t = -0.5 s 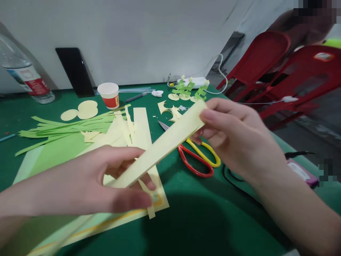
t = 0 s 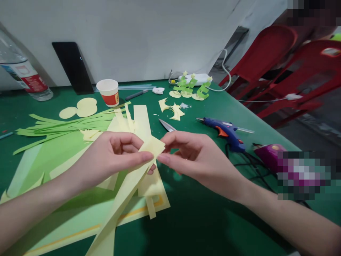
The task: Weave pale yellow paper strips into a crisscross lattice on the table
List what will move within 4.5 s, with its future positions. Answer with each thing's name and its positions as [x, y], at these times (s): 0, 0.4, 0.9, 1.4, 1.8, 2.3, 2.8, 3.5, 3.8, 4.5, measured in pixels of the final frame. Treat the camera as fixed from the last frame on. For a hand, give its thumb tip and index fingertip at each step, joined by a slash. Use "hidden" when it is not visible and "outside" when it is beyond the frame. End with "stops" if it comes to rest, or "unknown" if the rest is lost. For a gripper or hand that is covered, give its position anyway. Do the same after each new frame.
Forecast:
long folded pale yellow paper strip: [124, 198] [129, 201] [137, 208] [138, 210] [139, 209] [140, 208] [133, 199] [130, 214] [130, 207] [143, 202]
left hand: [153, 162]/[144, 165] [155, 167]/[149, 178] [156, 171]/[157, 180] [157, 173]/[155, 181] [155, 180]/[153, 182] [158, 174]/[145, 184] [155, 164]/[152, 171] [157, 186]/[139, 194] [155, 186]/[145, 192] [165, 180]/[149, 190]
right hand: [154, 161]/[158, 160] [159, 162]/[159, 173] [162, 175]/[163, 188] [161, 176]/[162, 187] [161, 175]/[163, 186] [162, 175]/[161, 189] [161, 162]/[169, 166] [161, 175]/[170, 187] [162, 155]/[166, 165] [163, 171]/[184, 183]

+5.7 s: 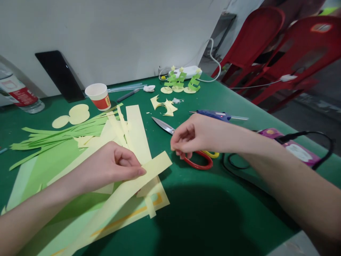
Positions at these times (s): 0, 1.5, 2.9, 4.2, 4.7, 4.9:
long folded pale yellow paper strip: [120, 199] [139, 189] [153, 176] [199, 168] [180, 172] [178, 173]
left hand: [147, 176]/[136, 184] [146, 182]/[136, 195] [155, 175]/[146, 180] [133, 166]/[130, 174] [154, 168]/[159, 170] [147, 165]/[151, 171]
right hand: [177, 152]/[176, 157] [189, 163]/[184, 163] [162, 174]/[171, 177] [179, 166]/[191, 177] [161, 167]/[165, 179] [161, 165]/[170, 179]

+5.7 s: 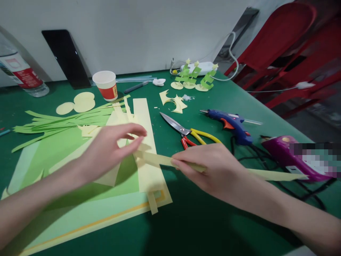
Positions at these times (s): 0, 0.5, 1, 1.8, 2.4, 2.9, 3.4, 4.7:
long folded pale yellow paper strip: [200, 169] [183, 173] [177, 170] [167, 166] [153, 152] [147, 157] [155, 176] [148, 165]
left hand: [143, 140]/[145, 139] [153, 165]/[154, 169] [131, 133]/[129, 136] [156, 166]/[153, 179] [138, 150]/[140, 161] [128, 132]/[129, 146] [154, 169]/[151, 177] [148, 162]/[136, 172]
right hand: [179, 161]/[177, 172] [164, 166]/[161, 174] unknown

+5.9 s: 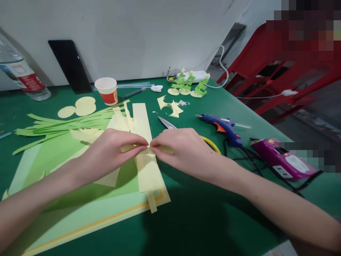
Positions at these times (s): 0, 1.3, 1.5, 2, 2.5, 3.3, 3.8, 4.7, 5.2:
long folded pale yellow paper strip: [148, 146] [152, 152] [151, 153] [157, 144] [148, 133] [149, 152] [146, 142] [141, 141] [146, 150]
left hand: [145, 149]/[149, 149] [149, 153]/[152, 154] [148, 155]/[151, 158] [138, 141]/[137, 144] [130, 125]/[131, 120] [147, 155]/[143, 163] [126, 143]/[124, 153] [132, 139]/[131, 144] [142, 153]/[147, 154]
right hand: [155, 146]/[152, 149] [155, 152]/[159, 161] [153, 155]/[161, 167] [171, 147]/[171, 156] [193, 146]/[194, 153] [154, 152]/[151, 155] [180, 142]/[182, 147] [188, 138]/[190, 143] [159, 154]/[156, 144]

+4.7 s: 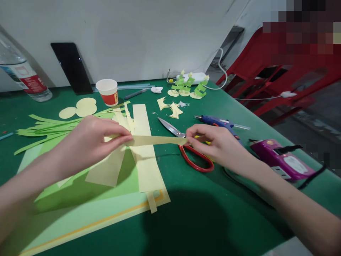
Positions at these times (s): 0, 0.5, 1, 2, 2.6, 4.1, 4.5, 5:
long folded pale yellow paper strip: [141, 141] [146, 150] [144, 141] [152, 159] [152, 157] [140, 146] [137, 138] [92, 163]
left hand: [133, 139]/[132, 144] [142, 153]/[148, 154] unknown
right hand: [187, 139]/[189, 143] [159, 154]/[156, 144] [180, 147]/[178, 156] [163, 169]/[156, 157] [165, 162]/[158, 155] [183, 143]/[181, 149] [182, 124]/[198, 138] [160, 147]/[167, 165]

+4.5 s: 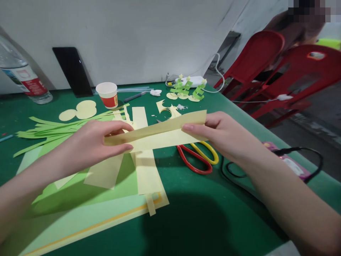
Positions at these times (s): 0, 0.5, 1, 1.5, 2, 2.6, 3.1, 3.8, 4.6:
long folded pale yellow paper strip: [136, 140] [92, 166] [114, 157] [115, 161] [117, 164] [133, 155] [143, 143] [162, 171] [156, 164]
left hand: [131, 145]/[130, 139] [154, 166]/[164, 149] [151, 163]/[156, 154] [152, 170]/[156, 164] [149, 167]/[157, 165] [145, 158]/[145, 161] [133, 147]/[130, 154] [154, 168]/[151, 181] [147, 161]/[152, 160]
right hand: [180, 127]/[195, 141] [159, 150]/[166, 167] [163, 159]/[174, 157] [165, 160]/[164, 163] [168, 159]/[168, 166] [180, 139]/[181, 147] [211, 111]/[206, 119] [164, 161]/[163, 168] [164, 160]/[161, 165]

